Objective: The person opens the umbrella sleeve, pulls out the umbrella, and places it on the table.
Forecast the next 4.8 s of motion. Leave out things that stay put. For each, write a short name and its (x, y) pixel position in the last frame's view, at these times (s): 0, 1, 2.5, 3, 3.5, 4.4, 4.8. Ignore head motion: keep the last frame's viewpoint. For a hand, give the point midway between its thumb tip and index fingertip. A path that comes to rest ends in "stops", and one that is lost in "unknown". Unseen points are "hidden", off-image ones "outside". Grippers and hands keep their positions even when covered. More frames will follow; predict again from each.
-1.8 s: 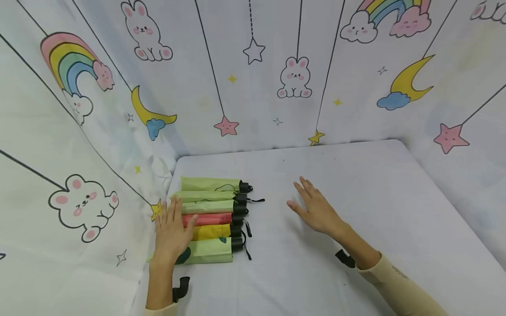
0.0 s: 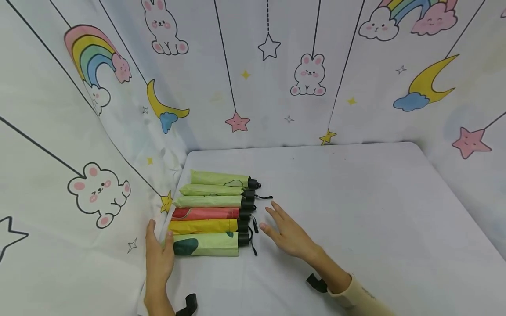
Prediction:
left hand: (159, 227) (150, 239) (155, 238) stops
right hand: (264, 218) (250, 230) (245, 244) (243, 242) (238, 238) (239, 233) (242, 233)

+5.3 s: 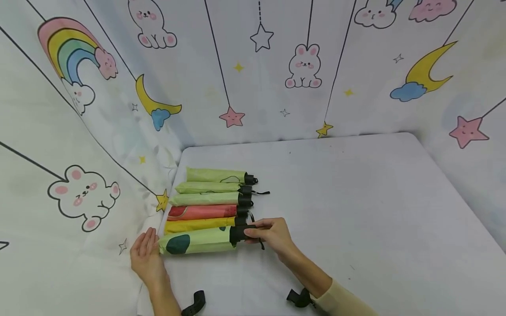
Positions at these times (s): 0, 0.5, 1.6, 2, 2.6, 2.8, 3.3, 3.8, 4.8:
black and yellow folded umbrella: (239, 233) (242, 234) (249, 236) (251, 236) (256, 238) (257, 238) (260, 239) (264, 238) (270, 237)
right hand: (247, 230) (254, 229) (268, 232) (273, 233) (278, 234) (281, 235) (288, 235) (294, 233) (308, 233)

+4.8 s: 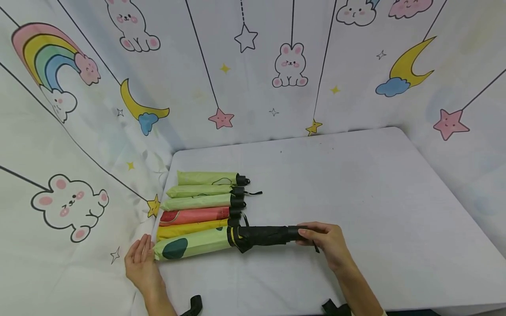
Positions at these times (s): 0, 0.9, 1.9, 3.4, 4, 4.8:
light green umbrella sleeve with dark green spots: (192, 244) (190, 246) (192, 251) (192, 255) stops
black and yellow folded umbrella: (263, 236) (272, 238) (283, 250) (284, 255) (273, 252) (273, 252)
left hand: (144, 244) (143, 245) (142, 245) (141, 243) (135, 236) (144, 230)
right hand: (301, 231) (317, 233) (327, 243) (328, 239) (306, 227) (265, 219)

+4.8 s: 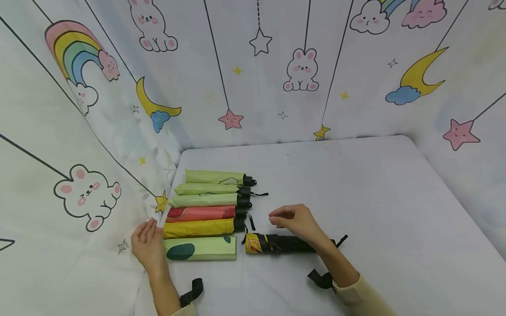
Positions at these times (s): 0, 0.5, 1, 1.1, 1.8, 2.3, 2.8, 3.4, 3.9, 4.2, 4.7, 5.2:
right hand: (271, 220) (253, 220) (246, 223) (244, 224) (242, 225) (238, 223) (234, 220) (238, 217) (243, 216) (247, 215) (252, 214) (258, 214)

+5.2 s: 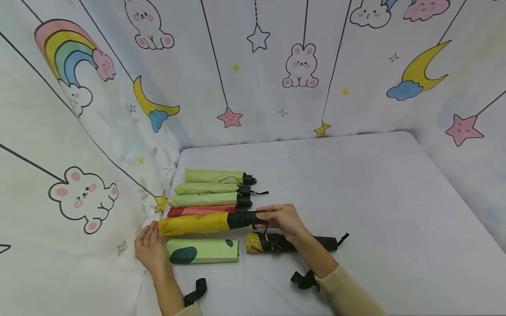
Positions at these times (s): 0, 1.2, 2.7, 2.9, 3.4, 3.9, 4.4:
black and yellow folded umbrella: (244, 219) (253, 219) (263, 219) (265, 218) (270, 219) (278, 220) (288, 221)
right hand: (258, 214) (271, 215) (293, 215) (297, 214) (305, 214) (314, 215) (324, 215)

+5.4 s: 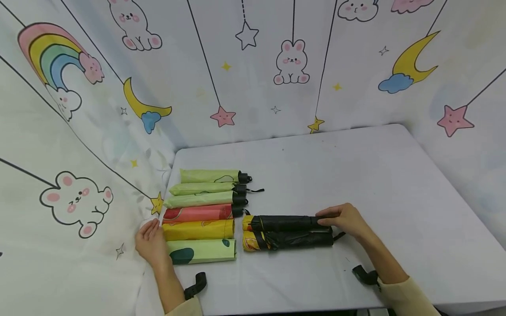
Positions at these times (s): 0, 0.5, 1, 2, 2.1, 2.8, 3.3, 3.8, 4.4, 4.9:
left hand: (155, 224) (158, 216) (161, 210) (162, 215) (162, 216) (161, 220) (161, 218) (160, 217) stops
right hand: (320, 219) (300, 211) (258, 207) (240, 213) (239, 213) (236, 211) (231, 206) (232, 205) (239, 202) (245, 200)

